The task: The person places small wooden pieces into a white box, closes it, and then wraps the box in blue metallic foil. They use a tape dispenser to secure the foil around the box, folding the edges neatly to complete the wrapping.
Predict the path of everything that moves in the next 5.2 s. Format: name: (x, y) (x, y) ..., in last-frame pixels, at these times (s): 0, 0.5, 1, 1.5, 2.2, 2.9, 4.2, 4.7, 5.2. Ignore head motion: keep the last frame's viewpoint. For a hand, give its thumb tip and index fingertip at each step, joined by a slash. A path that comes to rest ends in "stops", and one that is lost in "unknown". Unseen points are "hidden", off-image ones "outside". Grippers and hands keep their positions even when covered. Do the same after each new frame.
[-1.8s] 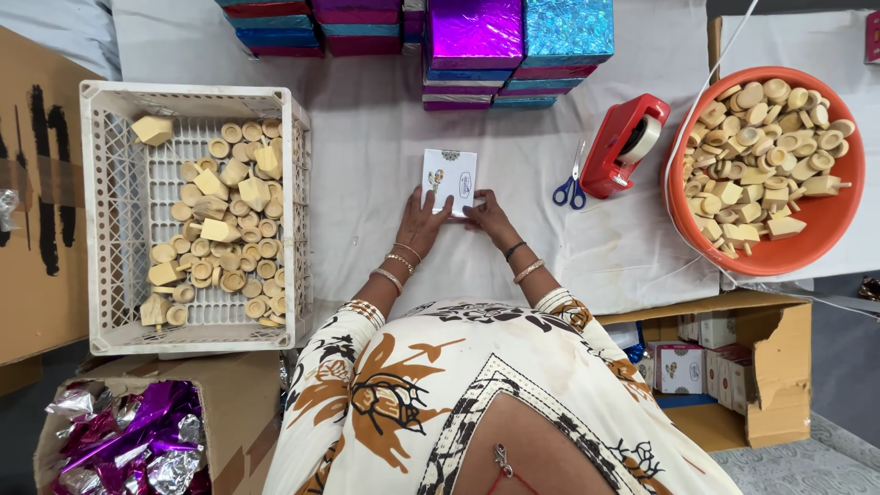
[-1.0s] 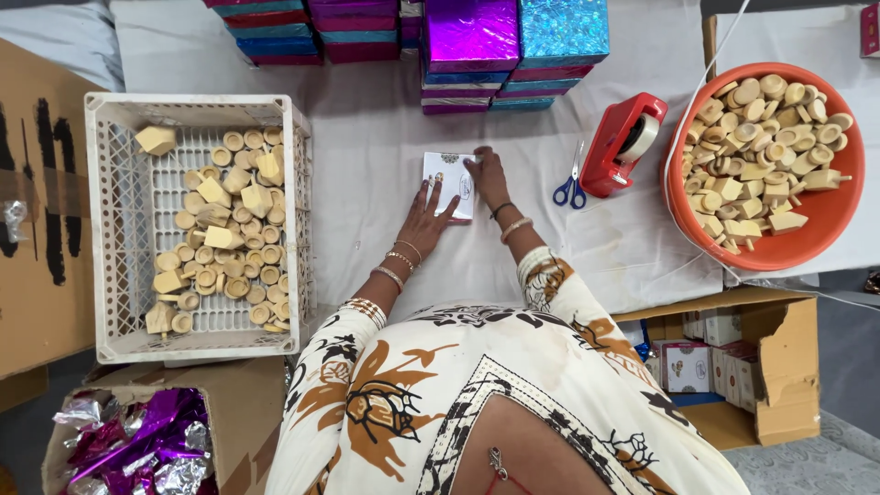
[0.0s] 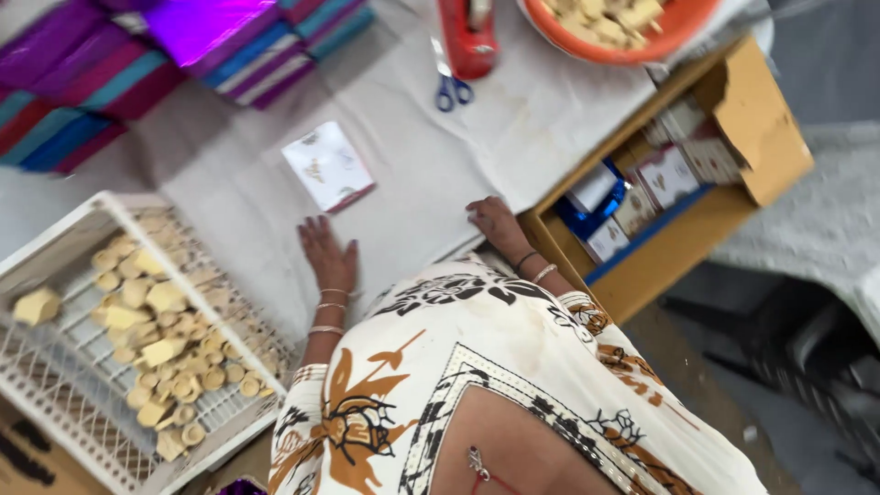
blue and silver foil sheet: (594, 201) (594, 201) (589, 204) (589, 205) (588, 214) (595, 207) (515, 174) (250, 188) (221, 199)
blue and silver foil sheet: hidden hidden hidden hidden (609, 184) (609, 184) (595, 234) (577, 203) (572, 190)
left hand: (355, 242)/(320, 216) (348, 226)/(346, 229) (358, 238)/(354, 245) (369, 230)/(365, 237) (409, 218)/(404, 221) (590, 202)/(605, 198) (489, 106)/(488, 109) (300, 170)/(297, 173) (284, 219)/(279, 222)
right hand: (471, 220)/(471, 213) (609, 236)/(615, 230) (587, 233)/(586, 232) (573, 232)/(580, 228) (601, 222)/(599, 222) (596, 220)/(606, 209) (601, 249)/(589, 239) (558, 239)/(561, 221) (586, 209)/(608, 204)

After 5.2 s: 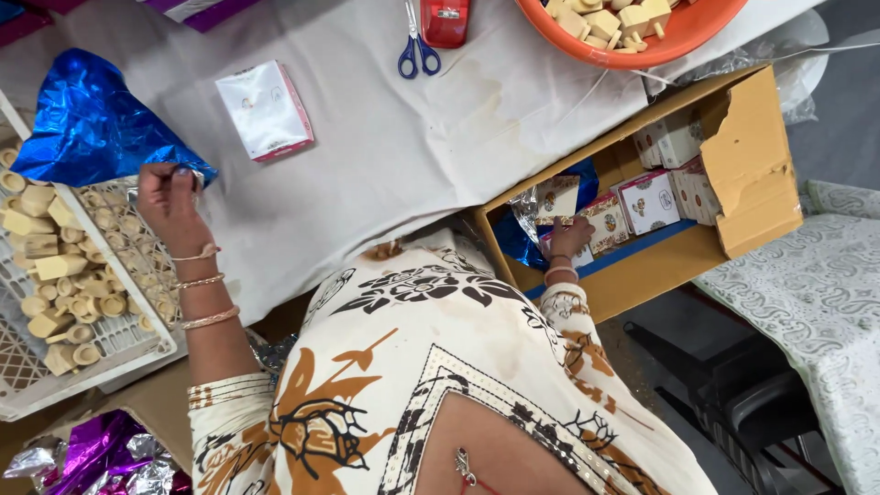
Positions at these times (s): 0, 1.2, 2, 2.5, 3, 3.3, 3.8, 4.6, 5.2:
blue and silver foil sheet: (99, 131) (103, 142) (43, 149) (159, 195) (200, 259) (201, 241) (263, 168) (242, 120) (256, 154)
small cream patterned box: (555, 199) (527, 223) hidden hidden hidden (475, 223) (475, 223) hidden hidden
left hand: (182, 169)/(174, 173) (177, 159)/(169, 163) (256, 172)/(244, 159) (320, 189)/(327, 186) (286, 170)/(279, 162) (242, 118)/(235, 114) (279, 208)/(250, 171) (204, 178)/(195, 168) (131, 162)/(130, 158)
right hand: (553, 218)/(577, 217) (536, 228)/(558, 215) (421, 114)/(421, 104) (204, 197)/(181, 158) (256, 131)/(243, 118) (266, 165)/(259, 127) (305, 113)/(310, 107) (335, 77)/(331, 88) (356, 87)/(360, 106)

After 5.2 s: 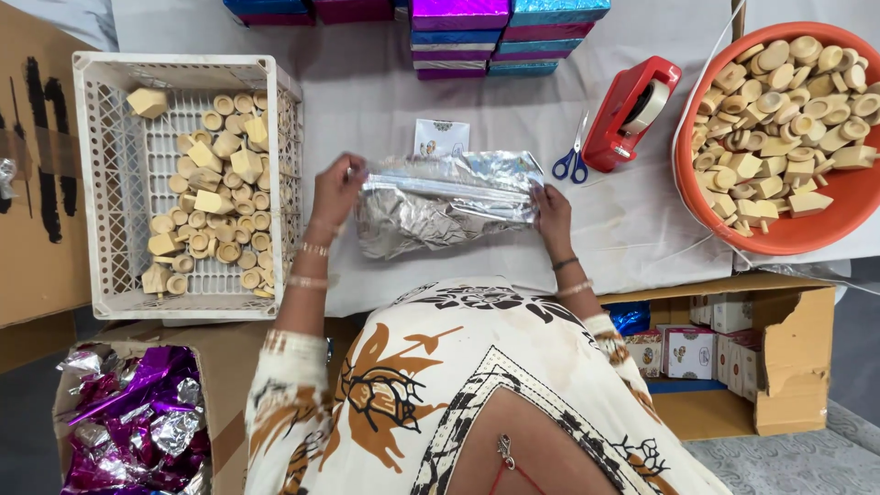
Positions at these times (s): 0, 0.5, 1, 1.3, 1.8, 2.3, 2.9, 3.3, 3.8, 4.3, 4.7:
blue and silver foil sheet: (447, 202) (459, 159) (473, 139) (467, 133) (447, 172) (449, 171) (437, 177) (423, 182) (439, 186) (436, 197) (430, 193)
left hand: (367, 172)/(367, 169) (437, 183)/(447, 165) (431, 150)/(422, 124) (417, 169)/(425, 159) (389, 223)/(387, 220) (458, 205)/(464, 165) (445, 195)/(447, 171) (457, 196)/(449, 168) (445, 205)/(446, 165) (473, 222)/(449, 164) (472, 218)/(444, 164)
right hand: (537, 187)/(531, 200) (527, 152)/(527, 165) (532, 155)/(530, 164) (535, 159)/(532, 166) (526, 159)/(529, 161) (532, 156)/(525, 164) (515, 173)/(507, 171) (462, 180)/(464, 146) (519, 207)/(516, 196) (531, 225)/(527, 216) (458, 143)/(462, 123)

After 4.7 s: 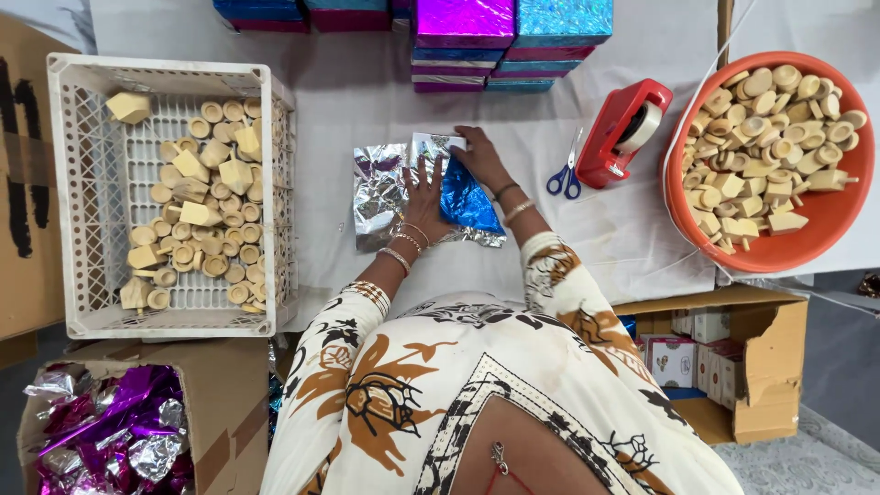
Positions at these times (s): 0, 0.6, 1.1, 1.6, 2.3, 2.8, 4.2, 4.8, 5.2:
small white printed box: (436, 148) (471, 148) (565, 144) (458, 159) (460, 195) (467, 199) stops
blue and silver foil sheet: (424, 197) (421, 198) (428, 185) (423, 188) (453, 205) (466, 195) (472, 195) (469, 199) (467, 200)
left hand: (467, 222)/(439, 168) (466, 235)/(450, 169) (486, 214)/(478, 186) (494, 215)/(493, 195) (462, 258)/(462, 263) (458, 241)/(447, 188) (463, 242)/(461, 192) (411, 253)/(416, 248) (401, 256)/(409, 247)
right hand: (453, 147)/(457, 127) (484, 137)/(487, 149) (595, 150)/(589, 159) (460, 170)/(479, 150) (462, 224)/(458, 213) (522, 220)/(547, 194) (529, 232)/(531, 213) (538, 241)/(524, 227) (543, 255)/(538, 249)

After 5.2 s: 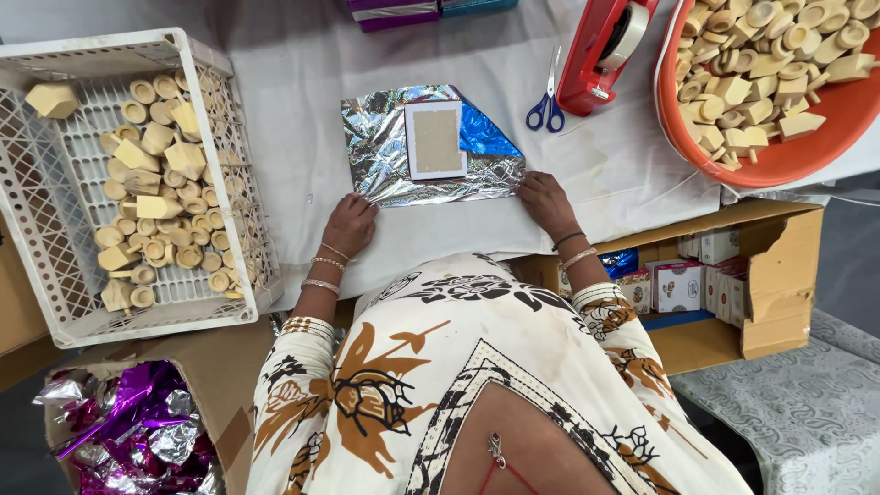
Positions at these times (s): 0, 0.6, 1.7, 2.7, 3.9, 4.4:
blue and silver foil sheet: (432, 147) (422, 143) (406, 143) (407, 140) stops
left hand: (371, 219)/(378, 207) (436, 179)/(431, 138) (438, 182)/(432, 158) (429, 142)/(449, 121) (440, 147)/(424, 96) (438, 145)/(420, 98)
right hand: (522, 196)/(517, 189) (500, 160)/(489, 138) (456, 160)/(444, 119) (447, 201)/(440, 190) (469, 167)/(477, 135) (440, 178)/(444, 151)

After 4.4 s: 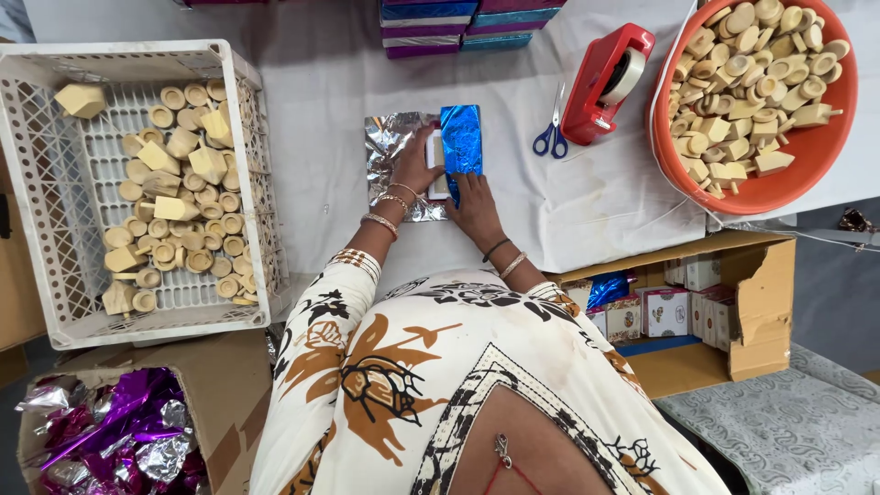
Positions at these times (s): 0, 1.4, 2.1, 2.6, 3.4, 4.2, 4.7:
small white printed box: (437, 159) (437, 156) (444, 175) stops
left hand: (446, 170)/(431, 125) (457, 199)/(461, 146) (455, 204)/(455, 140) stops
right hand: (448, 200)/(453, 174) (478, 225)/(485, 208) (493, 216)/(487, 204) (489, 220)/(478, 207) (616, 123)/(614, 122) (609, 133)/(612, 136) (609, 135)/(610, 138)

